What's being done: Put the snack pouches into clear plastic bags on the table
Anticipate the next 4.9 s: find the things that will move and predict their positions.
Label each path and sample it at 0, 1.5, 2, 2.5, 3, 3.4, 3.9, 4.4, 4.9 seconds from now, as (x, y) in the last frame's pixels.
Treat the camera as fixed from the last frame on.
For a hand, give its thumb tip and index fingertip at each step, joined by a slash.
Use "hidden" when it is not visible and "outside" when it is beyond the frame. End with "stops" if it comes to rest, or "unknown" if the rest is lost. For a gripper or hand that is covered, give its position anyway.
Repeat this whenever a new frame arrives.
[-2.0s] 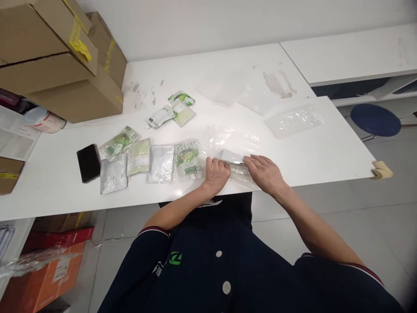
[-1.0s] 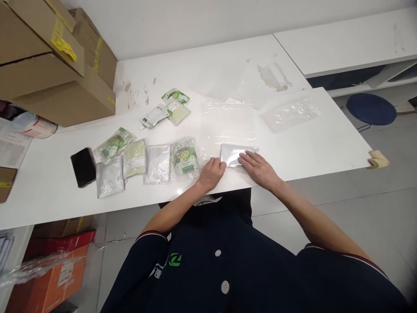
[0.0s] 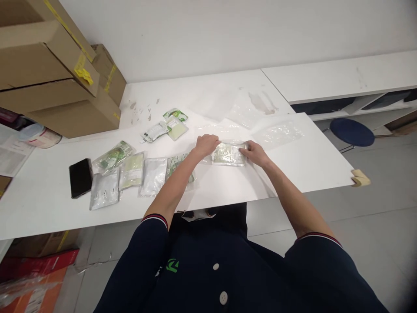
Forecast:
silver foil snack pouch: (229, 155) (233, 150) (228, 150) (216, 158) (218, 167) (217, 173) (207, 166) (163, 150) (152, 145)
clear plastic bag: (228, 146) (227, 148) (224, 149) (212, 154) (217, 161) (217, 169) (207, 164) (163, 150) (152, 145)
left hand: (219, 140)/(216, 146) (216, 155)/(226, 152) (213, 157)/(223, 152) (211, 151)/(202, 146) unknown
right hand: (240, 149)/(241, 148) (244, 157)/(250, 161) (234, 163)/(231, 152) (221, 168)/(223, 161) (228, 149)/(224, 143) (224, 156)/(226, 156) (211, 153)/(213, 152) (169, 144)/(171, 142) (162, 136)/(166, 134)

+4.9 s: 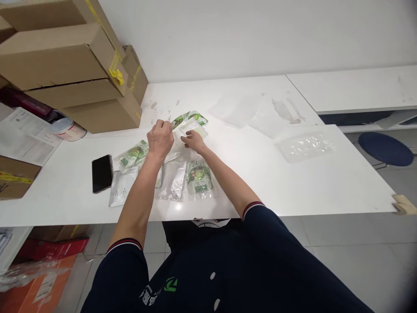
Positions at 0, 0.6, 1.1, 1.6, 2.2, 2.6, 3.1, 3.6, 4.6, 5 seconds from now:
green and white snack pouch: (184, 130) (241, 165) (242, 174) (243, 169) (282, 165) (282, 159) (237, 179) (236, 177) (241, 161) (242, 162)
clear plastic bag: (306, 146) (295, 150) (254, 149) (206, 140) (217, 79) (255, 150) (257, 162) (258, 158) (246, 150) (246, 151)
left hand: (171, 126)/(171, 128) (253, 180)/(250, 181) (241, 149)/(238, 142) (194, 148)/(197, 143) (225, 81)/(236, 75) (235, 170)/(239, 170) (232, 204)/(231, 206) (221, 186)/(222, 191) (225, 167)/(233, 158) (227, 168)/(234, 159)
right hand: (183, 138)/(186, 136) (302, 152)/(296, 153) (283, 125)/(283, 137) (231, 179)/(237, 165) (283, 171)/(279, 160) (287, 172)/(280, 156) (246, 192)/(235, 181) (242, 190)/(231, 185) (243, 154)/(242, 153) (247, 173)/(244, 158)

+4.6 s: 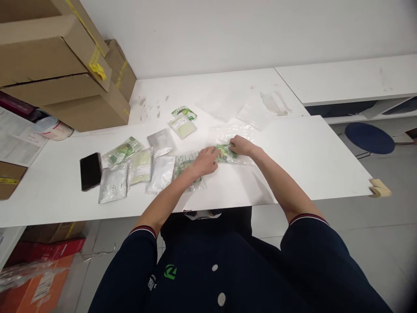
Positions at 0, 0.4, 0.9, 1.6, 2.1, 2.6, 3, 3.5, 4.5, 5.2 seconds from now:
green and white snack pouch: (225, 153) (226, 154) (226, 157) (227, 156) (227, 167) (223, 165) (222, 165) (220, 168) (202, 138) (184, 138)
clear plastic bag: (233, 143) (233, 144) (230, 153) (230, 155) (231, 160) (227, 156) (225, 156) (221, 163) (202, 138) (184, 138)
pale green snack pouch with silver back: (182, 127) (182, 127) (182, 127) (182, 127) (182, 127) (182, 127) (182, 127) (182, 127) (170, 113) (208, 133)
left hand: (212, 160)/(220, 151) (214, 161)/(222, 153) (218, 155)/(215, 154) (217, 155)/(216, 147) (231, 153)/(226, 153) (222, 147)/(231, 142) (226, 150)/(232, 133) (223, 151)/(225, 144) (174, 124)/(174, 123) (202, 142)/(205, 140)
right hand: (230, 147)/(230, 146) (234, 166)/(232, 151) (241, 153)/(243, 159) (233, 148)/(234, 146) (242, 145)/(245, 137) (236, 150)/(236, 141) (234, 148)/(235, 134) (231, 153)/(235, 152) (201, 127)/(203, 127) (260, 123)/(259, 120)

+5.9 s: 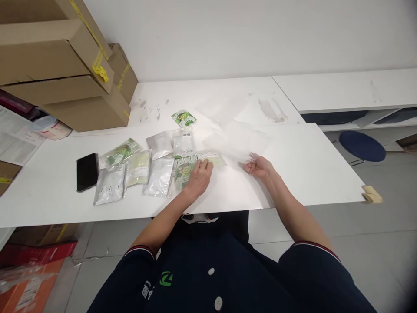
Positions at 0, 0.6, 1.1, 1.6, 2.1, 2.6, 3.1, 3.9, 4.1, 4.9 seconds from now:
pale green snack pouch with silver back: (212, 159) (205, 150) (185, 138) (242, 172) (246, 169) (241, 177) (254, 161) (249, 171) (247, 177) (247, 184)
clear plastic bag: (240, 143) (239, 151) (231, 143) (237, 157) (237, 162) (238, 160) (252, 152) (248, 164) (246, 169) (246, 172)
left hand: (206, 168)/(210, 165) (187, 159)/(190, 160) (173, 159)/(175, 152) (230, 186)/(235, 180) (222, 185)/(224, 187) (226, 181)/(228, 185) (237, 146)/(241, 148) (247, 153)/(246, 154) (245, 159)/(245, 158) (246, 200)/(251, 177)
right hand: (249, 155)/(249, 156) (243, 156)/(245, 152) (247, 151)/(238, 154) (255, 176)/(244, 172) (252, 164)/(250, 166) (255, 175)/(250, 167) (261, 165)/(259, 164) (262, 170)/(262, 167) (260, 172)/(261, 170) (263, 179)/(266, 175)

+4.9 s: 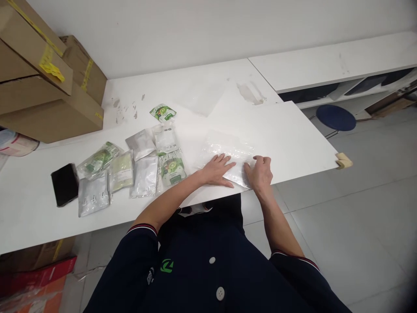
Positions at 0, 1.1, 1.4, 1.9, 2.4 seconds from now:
pale green snack pouch with silver back: (233, 170) (235, 151) (235, 148) (218, 165) (210, 167)
clear plastic bag: (231, 158) (229, 148) (230, 145) (214, 158) (209, 160)
left hand: (233, 185)/(236, 163) (225, 162)/(235, 154) (221, 158)/(226, 154) (212, 150)/(211, 152) (206, 152)/(204, 142)
right hand: (247, 162)/(250, 159) (242, 158)/(244, 147) (241, 157)/(238, 149) (224, 155)/(229, 143) (215, 151)/(212, 139)

